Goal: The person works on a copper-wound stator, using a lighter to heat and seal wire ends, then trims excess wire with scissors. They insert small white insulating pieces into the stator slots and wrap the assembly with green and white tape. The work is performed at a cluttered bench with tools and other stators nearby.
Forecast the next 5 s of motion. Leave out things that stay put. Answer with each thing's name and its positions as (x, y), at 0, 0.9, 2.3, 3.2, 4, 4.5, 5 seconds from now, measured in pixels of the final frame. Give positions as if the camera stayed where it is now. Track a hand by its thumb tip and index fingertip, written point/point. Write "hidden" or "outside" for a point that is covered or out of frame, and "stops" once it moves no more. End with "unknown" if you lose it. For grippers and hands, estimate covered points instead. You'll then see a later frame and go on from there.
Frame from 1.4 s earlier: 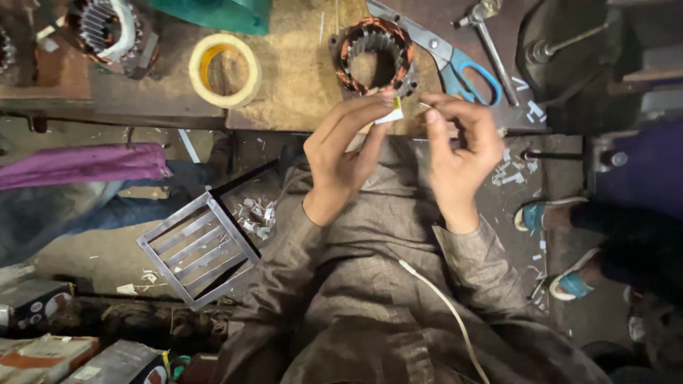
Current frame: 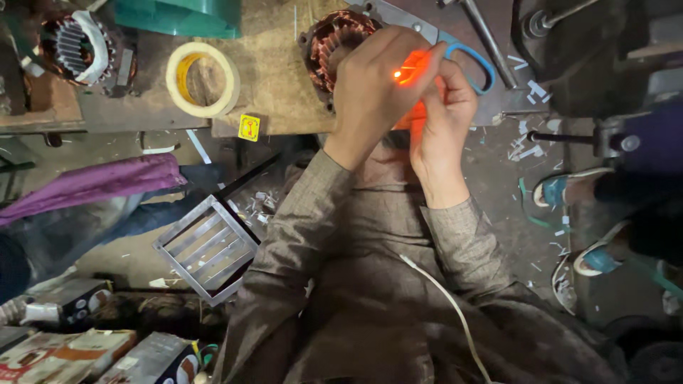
wooden matchstick: (406, 75) (392, 68) (388, 72) (387, 75) stops
left hand: (438, 50)/(423, 52) (423, 47)/(412, 40) (426, 44)/(417, 38) (423, 47)/(414, 39) (432, 56)/outside (430, 59)/outside (429, 60)/outside
right hand: (425, 75)/(424, 63) (412, 75)/(410, 56) (404, 91)/(411, 74) (405, 88)/(410, 70) (398, 92)/(410, 74) (398, 92)/(406, 80) (400, 87)/(406, 79)

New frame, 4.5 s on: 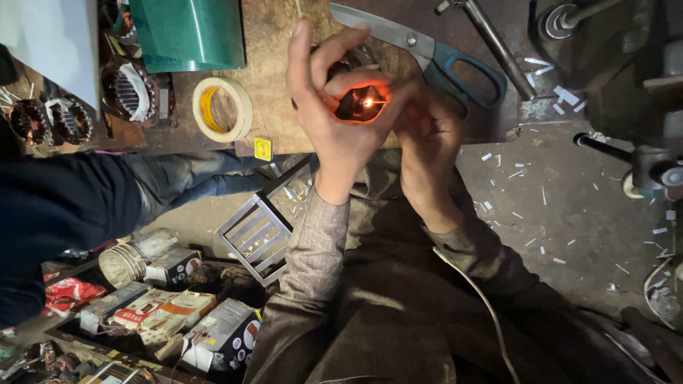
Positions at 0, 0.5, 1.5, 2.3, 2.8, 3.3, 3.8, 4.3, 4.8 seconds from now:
left hand: (411, 86)/(301, 28) (410, 86)/(323, 29) (409, 84)/(316, 27) (406, 85)/(319, 30) (406, 87)/(323, 32) (402, 83)/(325, 32) (399, 84)/(321, 33) (398, 81)/(324, 32) (399, 84)/(327, 36)

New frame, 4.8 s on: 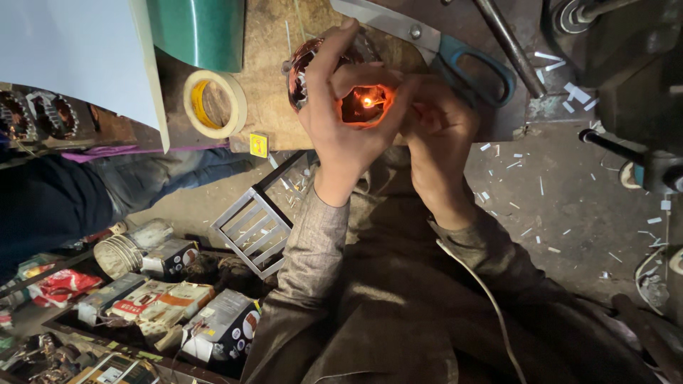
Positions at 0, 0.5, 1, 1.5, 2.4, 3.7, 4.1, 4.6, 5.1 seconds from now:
wooden matchstick: (377, 102) (377, 104) (378, 104) (378, 105) (379, 105) (384, 103) (433, 107) hidden hidden
copper-wound stator: (324, 73) (324, 73) (324, 73) (324, 73) (324, 73) (324, 73) (324, 73) (324, 73) (334, 90)
left hand: (414, 79)/(341, 25) (414, 79)/(342, 25) (412, 80)/(341, 26) (412, 77)/(339, 23) (413, 81)/(341, 25) (431, 129)/(341, 27) (423, 136)/(348, 33) (345, 193)/(307, 158) (360, 133)/(327, 106)
right hand: (392, 111)/(399, 89) (392, 113)/(398, 96) (392, 114)/(399, 95) (393, 116)/(400, 95) (395, 115)/(401, 91) (400, 108)/(395, 96) (443, 115)/(448, 106) (485, 170)/(497, 165) (414, 122)/(422, 117)

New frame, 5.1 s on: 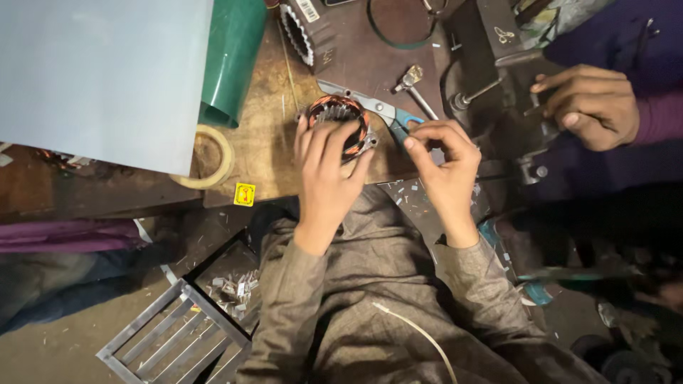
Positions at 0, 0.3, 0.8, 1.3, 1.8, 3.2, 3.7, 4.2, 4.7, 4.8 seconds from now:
left hand: (370, 150)/(355, 124) (379, 140)/(363, 107) (371, 136)/(372, 128) (368, 134)/(364, 127) (369, 140)/(369, 133) (354, 145)/(353, 141) (368, 142)/(365, 138) stops
right hand: (407, 140)/(413, 135) (404, 145)/(419, 123) (403, 157)/(406, 148) (387, 136)/(391, 126) (403, 129)/(411, 122) (375, 144)/(378, 140) (384, 139)/(395, 136) (384, 145)/(391, 139) (391, 142)/(398, 136) (385, 145)/(394, 139)

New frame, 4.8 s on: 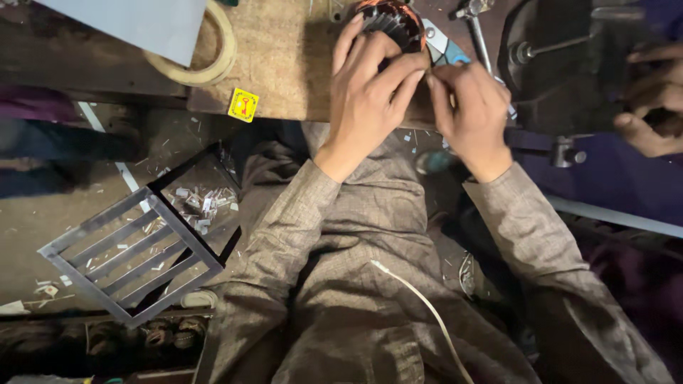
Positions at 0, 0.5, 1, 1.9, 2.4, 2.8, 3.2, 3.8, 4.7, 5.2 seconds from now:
right hand: (433, 79)/(446, 74) (426, 79)/(442, 74) (429, 75)/(439, 72) (445, 71)/(456, 54) (445, 64)/(465, 60) (441, 71)/(434, 83) (429, 80)/(442, 74) (435, 78)/(442, 74) (436, 78)/(448, 74) (449, 72)/(458, 73)

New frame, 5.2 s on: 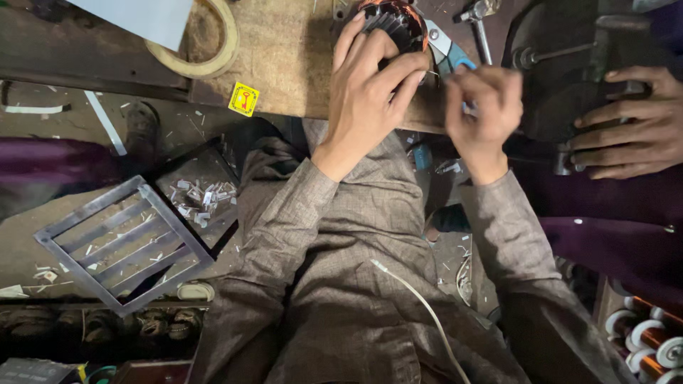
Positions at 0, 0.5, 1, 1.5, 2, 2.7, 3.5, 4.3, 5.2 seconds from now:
copper-wound stator: (386, 31) (380, 29) (382, 29) (384, 32) (377, 29) (371, 22) (368, 32) stops
blue-handled scissors: (441, 42) (437, 42) (432, 101) (422, 111) (434, 108) outside (496, 28) (486, 55) (494, 48)
left hand: (419, 70)/(422, 59) (419, 72)/(427, 54) (425, 71)/(421, 63) (425, 69)/(422, 62) (419, 77)/(413, 67) (407, 70)/(406, 55) (307, 19)/outside (315, 36)/(317, 17) (56, 17)/(60, 29)
right hand: (454, 73)/(464, 74) (451, 78)/(461, 67) (426, 158)/(425, 157) (389, 172)/(400, 167) (402, 162)/(404, 170) (441, 66)/(436, 83) (444, 74)/(444, 83) (441, 79)/(442, 91) (445, 77)/(449, 84)

